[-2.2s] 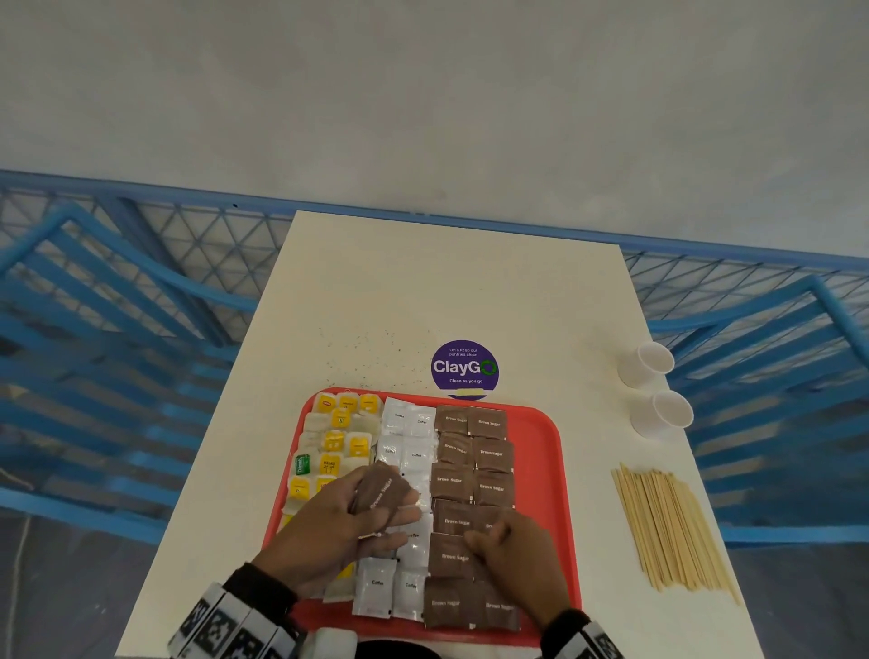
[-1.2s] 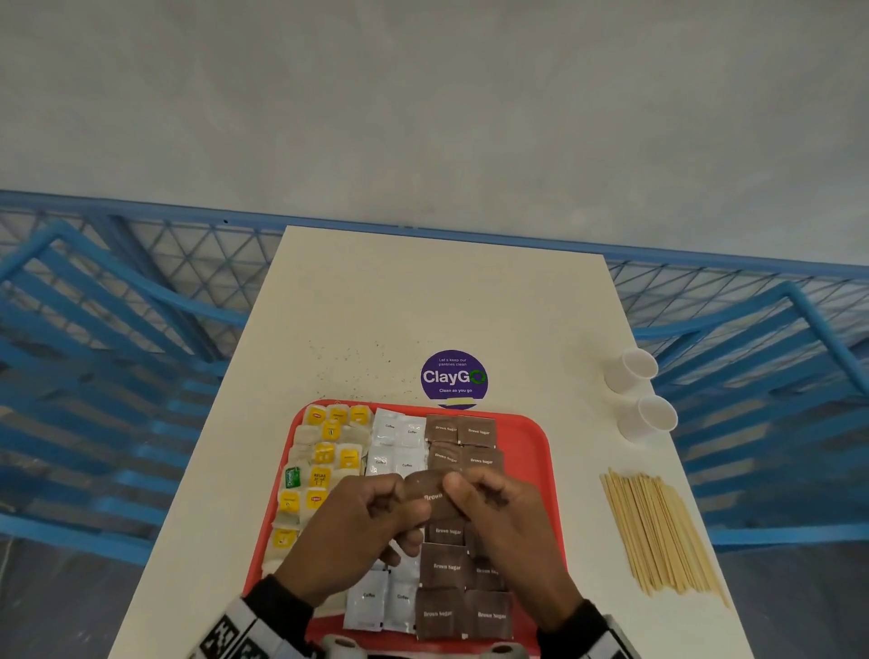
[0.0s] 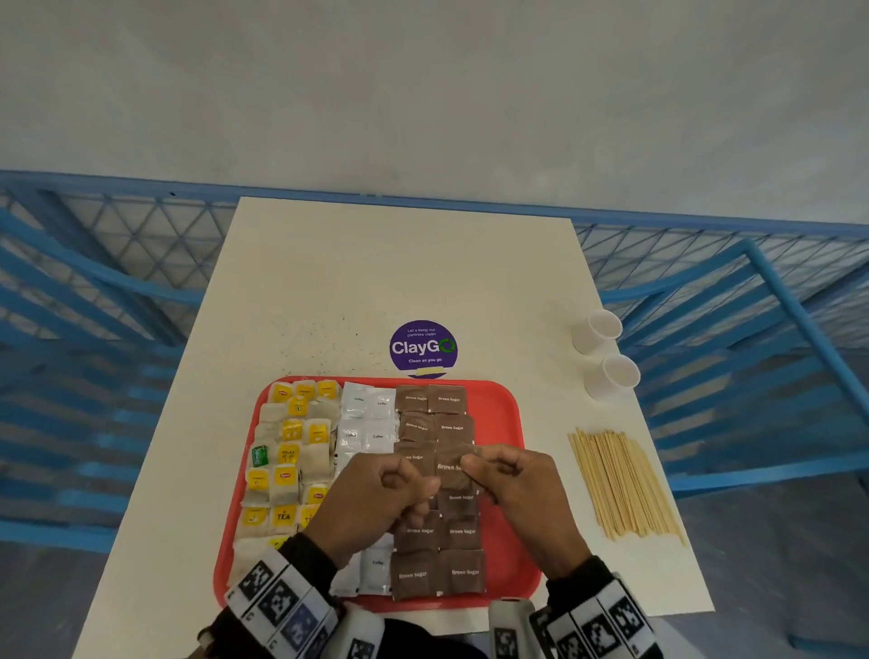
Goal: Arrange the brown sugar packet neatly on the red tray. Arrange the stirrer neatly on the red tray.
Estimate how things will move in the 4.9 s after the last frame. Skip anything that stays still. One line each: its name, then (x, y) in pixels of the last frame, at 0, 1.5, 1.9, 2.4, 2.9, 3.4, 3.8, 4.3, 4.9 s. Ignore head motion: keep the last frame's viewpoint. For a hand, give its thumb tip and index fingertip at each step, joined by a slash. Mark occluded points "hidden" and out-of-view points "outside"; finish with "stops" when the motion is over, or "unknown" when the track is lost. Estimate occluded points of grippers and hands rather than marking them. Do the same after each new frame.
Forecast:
large bundle of wooden stirrers: (622, 484) (622, 476) (615, 467) (586, 457) (596, 457) (592, 461) (629, 427) (536, 445) (532, 534)
left hand: (439, 481)/(425, 496) (541, 498)/(520, 508) (607, 452)/(598, 483) (590, 441)/(572, 464) (583, 436)/(580, 473) (600, 389)/(591, 437) (529, 372)/(567, 414) (482, 372)/(520, 419) (521, 454)/(494, 485)
right hand: (467, 461)/(462, 462) (622, 495)/(632, 515) (607, 466)/(632, 472) (572, 485)/(589, 461) (592, 468)/(602, 466) (584, 477)/(576, 439) (577, 411)/(597, 436) (526, 463)/(516, 443) (498, 528)/(479, 497)

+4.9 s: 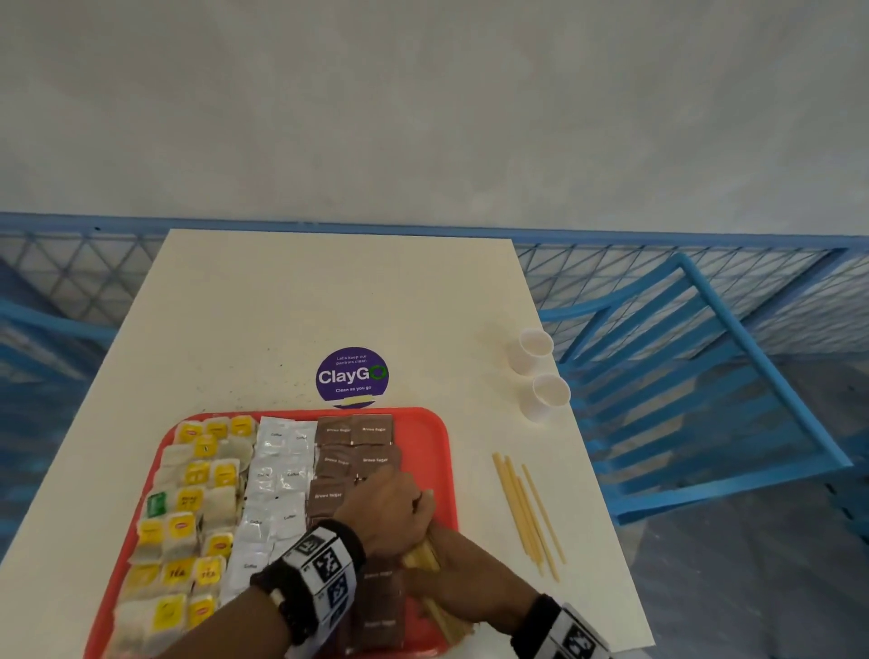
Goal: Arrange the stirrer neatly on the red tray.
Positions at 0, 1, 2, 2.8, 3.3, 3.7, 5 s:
large bundle of wooden stirrers: (432, 577) (416, 501) (429, 500) stops
small bundle of wooden stirrers: (525, 514) (525, 514) (522, 502) (526, 508) (525, 502) hidden (516, 482)
left hand: (433, 486)/(402, 522) (407, 498)/(406, 514) (475, 461)/(479, 457) (490, 479)/(525, 447) (511, 480)/(508, 487) (509, 481)/(505, 477) (531, 435)/(501, 468)
right hand: (395, 573)/(377, 538) (412, 516)/(435, 493) (533, 506)/(552, 503) (524, 556)/(551, 522) (506, 534)/(512, 515) (502, 583)/(510, 547) (506, 480)/(523, 500)

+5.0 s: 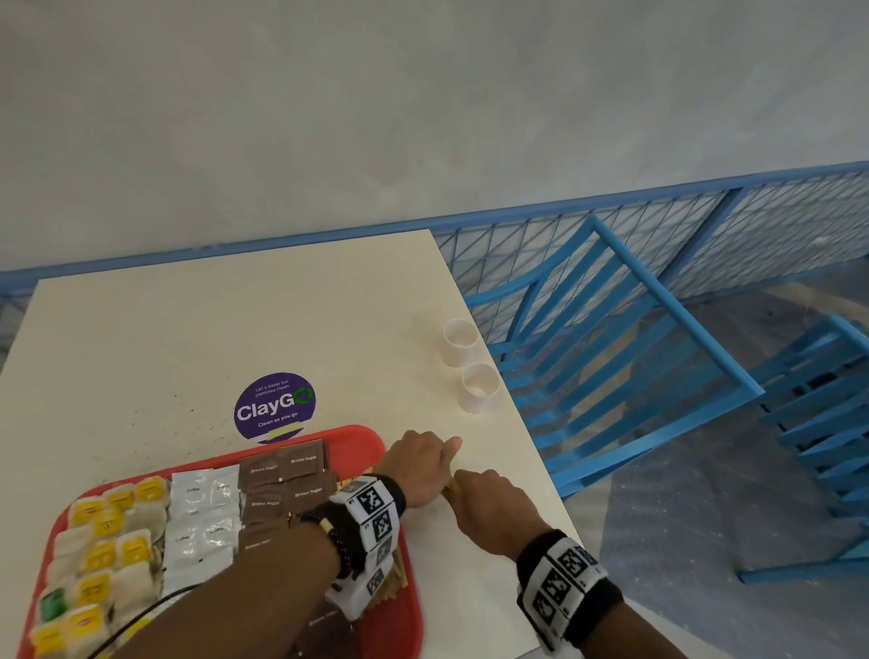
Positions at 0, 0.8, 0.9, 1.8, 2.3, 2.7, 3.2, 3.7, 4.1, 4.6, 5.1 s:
large bundle of wooden stirrers: (387, 571) (387, 571) (387, 571) (387, 571) (387, 571) (387, 571) (387, 571) (366, 537) (365, 535) (290, 417) (290, 417)
small bundle of wooden stirrers: (449, 486) (463, 476) (451, 480) (380, 630) (411, 526) (398, 526) (374, 525) hidden hidden hidden hidden
left hand: (459, 434)/(433, 475) (409, 424)/(437, 478) (391, 428)/(441, 487) (334, 560)/(347, 535) (384, 514)/(353, 525) (368, 527)/(356, 538) (353, 526)/(346, 540) (352, 534)/(357, 542) (345, 538)/(351, 558) (213, 564)/(168, 614) outside
right hand: (443, 484)/(464, 500) (432, 447)/(449, 517) (413, 456)/(421, 524) (356, 602)/(355, 629) (417, 535)/(409, 542) (396, 526)/(396, 542) (372, 518)/(374, 529) (381, 528)/(380, 515) (369, 529)/(367, 521) (409, 556)/(430, 578) (415, 617)/(406, 628)

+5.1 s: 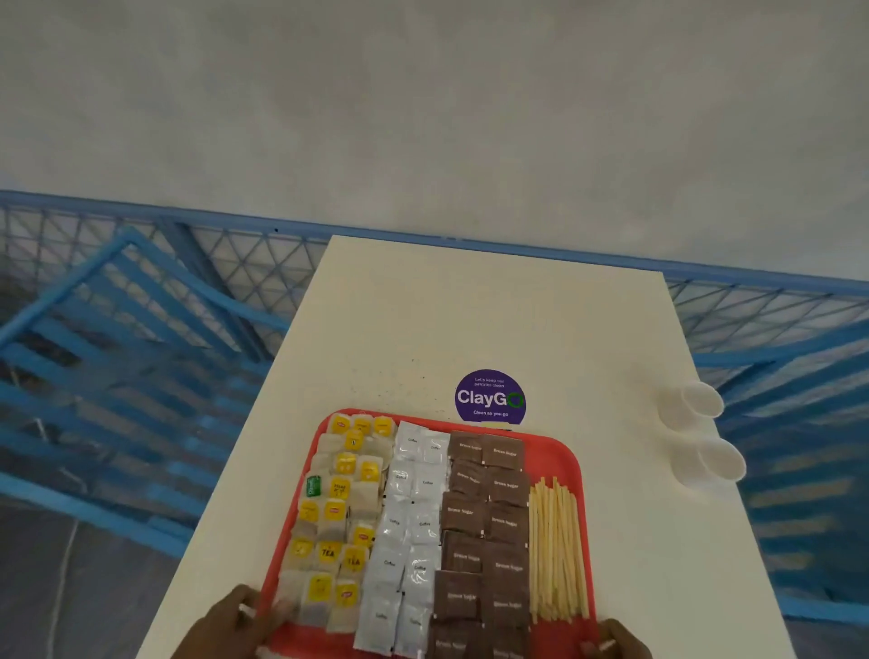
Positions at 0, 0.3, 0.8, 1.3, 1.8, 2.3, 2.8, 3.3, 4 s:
small white cup: (690, 405) (690, 405) (690, 405) (690, 405) (690, 405) (690, 405) (692, 404) (631, 394) (552, 381)
small white cup: (710, 463) (710, 463) (710, 463) (710, 463) (710, 463) (710, 463) (704, 510) hidden hidden
left hand: (291, 614)/(257, 633) (281, 547)/(259, 557) (266, 471)/(261, 474) (273, 464)/(272, 464) (265, 450)/(257, 462) (560, 413)/(532, 430) (707, 433)/(676, 384) unknown
right hand: outside (552, 577)/(553, 578) (532, 498)/(527, 502) (538, 481)/(532, 485) (556, 502)/(549, 517) (702, 507)/(720, 500) (669, 528)/(691, 495) unknown

